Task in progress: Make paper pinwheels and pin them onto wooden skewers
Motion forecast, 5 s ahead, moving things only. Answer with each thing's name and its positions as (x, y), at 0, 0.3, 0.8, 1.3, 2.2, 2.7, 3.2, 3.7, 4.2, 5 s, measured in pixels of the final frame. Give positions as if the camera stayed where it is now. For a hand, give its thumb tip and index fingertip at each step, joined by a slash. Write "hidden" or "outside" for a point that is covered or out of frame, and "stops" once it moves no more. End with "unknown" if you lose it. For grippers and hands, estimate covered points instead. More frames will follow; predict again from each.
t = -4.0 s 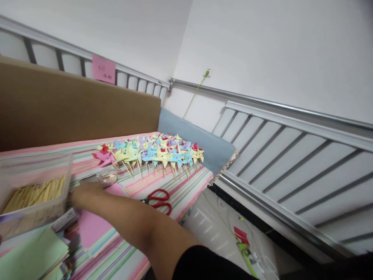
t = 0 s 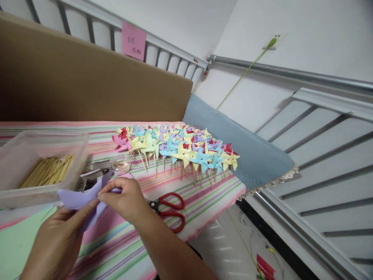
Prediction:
purple paper pinwheel: (95, 200) (95, 200) (94, 203) (94, 204) (38, 203) hidden hidden outside (112, 214) (98, 216)
small metal pin: (99, 197) (99, 197) (99, 200) (100, 200) (55, 200) hidden hidden hidden hidden hidden
wooden skewer: hidden hidden hidden hidden hidden hidden hidden (100, 188) (110, 199) (102, 201)
left hand: (105, 199)/(96, 194) (103, 200)/(95, 196) (101, 200)/(97, 196) (99, 202)/(101, 194) (35, 200)/(41, 190) unknown
right hand: (98, 196)/(99, 196) (98, 197)/(98, 196) (99, 196)/(100, 199) (98, 201)/(103, 200) (104, 179)/(106, 180) (12, 186)/(13, 186) (5, 178)/(2, 181) (100, 193)/(99, 181) (110, 191)/(113, 194) (103, 195)/(103, 202)

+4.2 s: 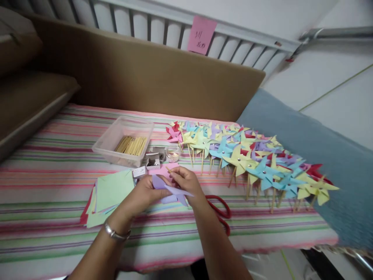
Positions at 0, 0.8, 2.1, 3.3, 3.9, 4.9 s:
purple paper pinwheel: (171, 191) (166, 188) (165, 185) stops
left hand: (173, 191)/(173, 190) (164, 181)/(167, 181) (160, 179)/(164, 178) stops

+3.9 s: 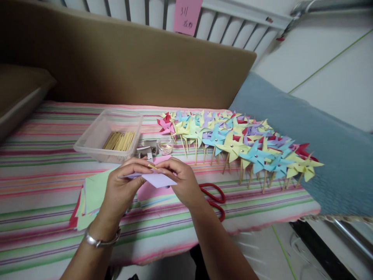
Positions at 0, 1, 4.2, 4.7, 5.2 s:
purple paper pinwheel: (154, 180) (155, 178) (135, 167) (137, 161) (184, 128)
wooden skewer: (153, 166) (152, 168) (155, 169) (159, 170) (187, 146)
right hand: (156, 169)/(153, 171) (157, 170)/(153, 171) (159, 174)/(155, 173) (165, 178)/(165, 179) (187, 157)/(186, 160)

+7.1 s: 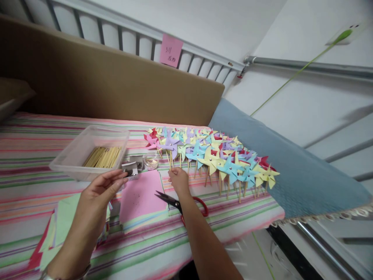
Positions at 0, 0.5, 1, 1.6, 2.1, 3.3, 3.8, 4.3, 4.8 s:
purple paper pinwheel: (169, 142) (168, 148) stops
wooden skewer: (171, 159) (169, 164) stops
light green paper square: (66, 216) (66, 216) (66, 216) (66, 216) (87, 215) (84, 216) (83, 210) (155, 255) (159, 254)
left hand: (125, 179)/(121, 171) (126, 179)/(122, 171) (127, 180)/(123, 172) (90, 176)/(86, 173) (85, 217)/(80, 205) (74, 238)/(73, 217) (67, 223)/(72, 218) outside/(144, 265) (160, 258)/(156, 245)
right hand: (170, 172)/(169, 172) (170, 174)/(169, 174) (169, 176)/(169, 178) (165, 175)/(164, 179) (153, 197)/(152, 200) (171, 213)/(169, 216) (169, 216)/(168, 217) (154, 249)/(145, 238) (157, 259)/(148, 243)

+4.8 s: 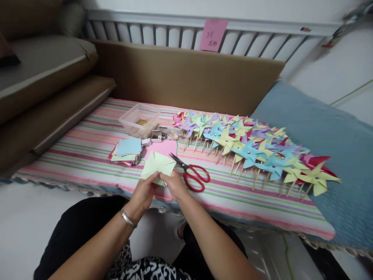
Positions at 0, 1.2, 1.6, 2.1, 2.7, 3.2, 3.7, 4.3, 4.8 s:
light green paper square: (158, 168) (134, 159) (137, 160) (143, 161) (145, 162) (145, 162) (156, 181) (164, 184) (152, 176)
red-handled scissors: (190, 171) (189, 192) (174, 209) (172, 207) (172, 204) (173, 205) (188, 188) (190, 185) (185, 189)
left hand: (158, 171)/(159, 168) (137, 162)/(136, 156) (140, 162)/(137, 155) (145, 163)/(144, 156) (147, 164)/(145, 158) (146, 162)/(142, 157) (157, 178)/(155, 172) (166, 184)/(165, 177) (157, 177)/(156, 168)
right hand: (158, 173)/(156, 166) (177, 193)/(179, 181) (160, 211)/(159, 204) (161, 207)/(161, 208) (160, 205)/(161, 205) (160, 209)/(162, 208) (178, 189)/(179, 178) (178, 187)/(183, 177) (175, 196)/(175, 180)

